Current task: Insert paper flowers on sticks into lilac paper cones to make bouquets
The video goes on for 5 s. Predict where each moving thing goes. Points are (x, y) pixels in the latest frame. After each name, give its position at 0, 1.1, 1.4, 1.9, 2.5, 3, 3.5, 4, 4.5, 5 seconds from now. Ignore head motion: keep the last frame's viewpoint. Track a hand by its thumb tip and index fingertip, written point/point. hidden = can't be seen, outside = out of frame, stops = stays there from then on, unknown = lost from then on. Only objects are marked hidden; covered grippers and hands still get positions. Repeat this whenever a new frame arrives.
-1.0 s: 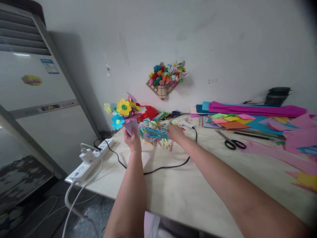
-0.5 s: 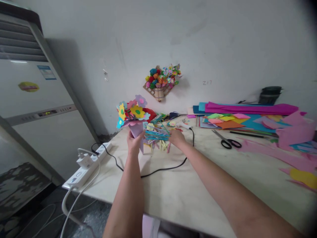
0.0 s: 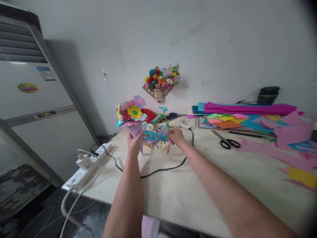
lilac paper cone bouquet of paper flowers: (134, 123) (147, 126) (147, 127) (149, 127) (151, 128) (150, 127) (152, 128) (152, 129) (153, 130) (150, 131)
blue paper flower on a green stick: (165, 115) (182, 100) (192, 97) (194, 101) (192, 106) (189, 111) (186, 109) (185, 108) (183, 107) (182, 110)
left hand: (143, 131)/(138, 131) (148, 135)/(149, 137) (147, 135)/(151, 138) unknown
right hand: (168, 135)/(167, 134) (168, 115)/(170, 118) (174, 109)/(174, 114) (169, 113)/(171, 119) (165, 116)/(167, 120) (159, 119)/(165, 122) (161, 120)/(162, 124) (162, 120)/(162, 121) (162, 121)/(163, 121) (158, 124)/(161, 125)

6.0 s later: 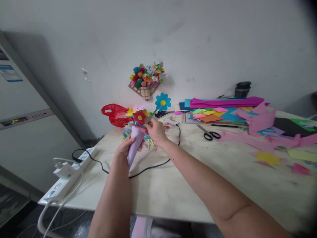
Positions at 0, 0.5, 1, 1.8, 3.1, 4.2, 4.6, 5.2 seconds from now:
blue paper flower on a green stick: (160, 106) (162, 111) (163, 111) (155, 109) (153, 113) (151, 115) stops
right hand: (145, 125)/(145, 124) (145, 123)/(146, 126) (145, 125)/(146, 131) (143, 125)/(143, 128) (143, 126)/(144, 129) (142, 126)/(144, 131) (143, 126)/(145, 130) (144, 126)/(147, 129)

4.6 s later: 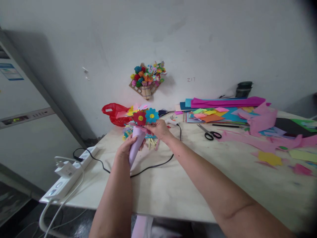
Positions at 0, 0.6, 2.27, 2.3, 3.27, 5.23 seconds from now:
lilac paper cone bouquet of paper flowers: (139, 131) (139, 131) (142, 125) (142, 125) hidden (132, 122)
blue paper flower on a green stick: (152, 116) (151, 117) (154, 117) (154, 117) (145, 122) (146, 133)
left hand: (137, 138)/(143, 135) (137, 137)/(143, 134) (147, 136)/(140, 125) (147, 136)/(140, 125) unknown
right hand: (144, 126)/(146, 129) (145, 125)/(148, 128) (148, 124)/(154, 128) (148, 124)/(154, 127) (153, 127)/(150, 126) (145, 136)/(145, 134)

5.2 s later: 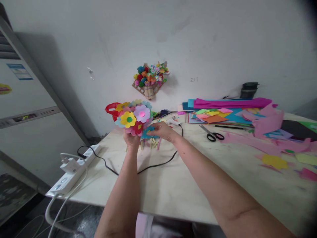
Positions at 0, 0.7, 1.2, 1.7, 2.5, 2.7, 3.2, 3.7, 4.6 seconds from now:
lilac paper cone bouquet of paper flowers: (134, 121) (133, 121) (120, 121) (121, 122) (122, 122) (122, 122) (117, 122) (130, 119) (129, 117)
blue paper flower on a green stick: (148, 132) (146, 133) (128, 122) (119, 122) (113, 120) (113, 120) (95, 123) (112, 116) (118, 122)
left hand: (142, 128)/(135, 125) (141, 129)/(133, 125) (135, 126)/(126, 123) (131, 126)/(127, 125) (133, 127)/(130, 127) (132, 127)/(129, 127) (115, 133)/(130, 124) (141, 128)/(139, 127) (140, 128)/(133, 123)
right hand: (146, 135)/(147, 133) (149, 138)/(147, 131) (149, 130)/(149, 128) (147, 139)/(149, 138) (145, 140)/(147, 140) (144, 139)/(145, 138) (136, 148)/(136, 140) (140, 145)/(141, 141) (157, 120)/(154, 120)

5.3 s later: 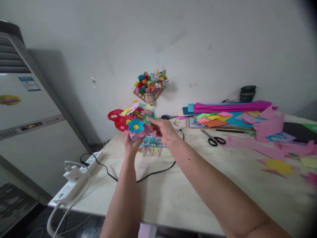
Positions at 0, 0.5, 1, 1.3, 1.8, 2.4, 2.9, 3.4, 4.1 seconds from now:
lilac paper cone bouquet of paper flowers: (136, 123) (136, 122) (136, 122) (141, 123) (142, 124) (144, 125) stops
blue paper flower on a green stick: (136, 126) (137, 125) (135, 126) (145, 129) (147, 129) (149, 130) stops
right hand: (147, 118)/(152, 123) (148, 116)/(154, 124) (157, 112)/(157, 120) (150, 118)/(151, 117) (155, 120)/(153, 122) (154, 116)/(154, 117) (156, 115)/(154, 116) (152, 114)/(153, 112) (157, 113)/(151, 111)

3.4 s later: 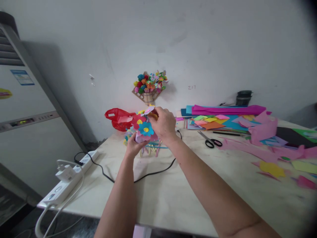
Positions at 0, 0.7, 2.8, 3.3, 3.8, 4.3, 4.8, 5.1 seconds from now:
blue paper flower on a green stick: (146, 129) (147, 128) (146, 129) (144, 129) (149, 131) (154, 133) stops
right hand: (151, 114)/(152, 112) (156, 114)/(150, 111) (159, 113)/(160, 117) (158, 113)/(159, 114) (160, 116)/(153, 107) (151, 121)/(149, 122) (145, 124)/(146, 124) (145, 124)/(148, 127)

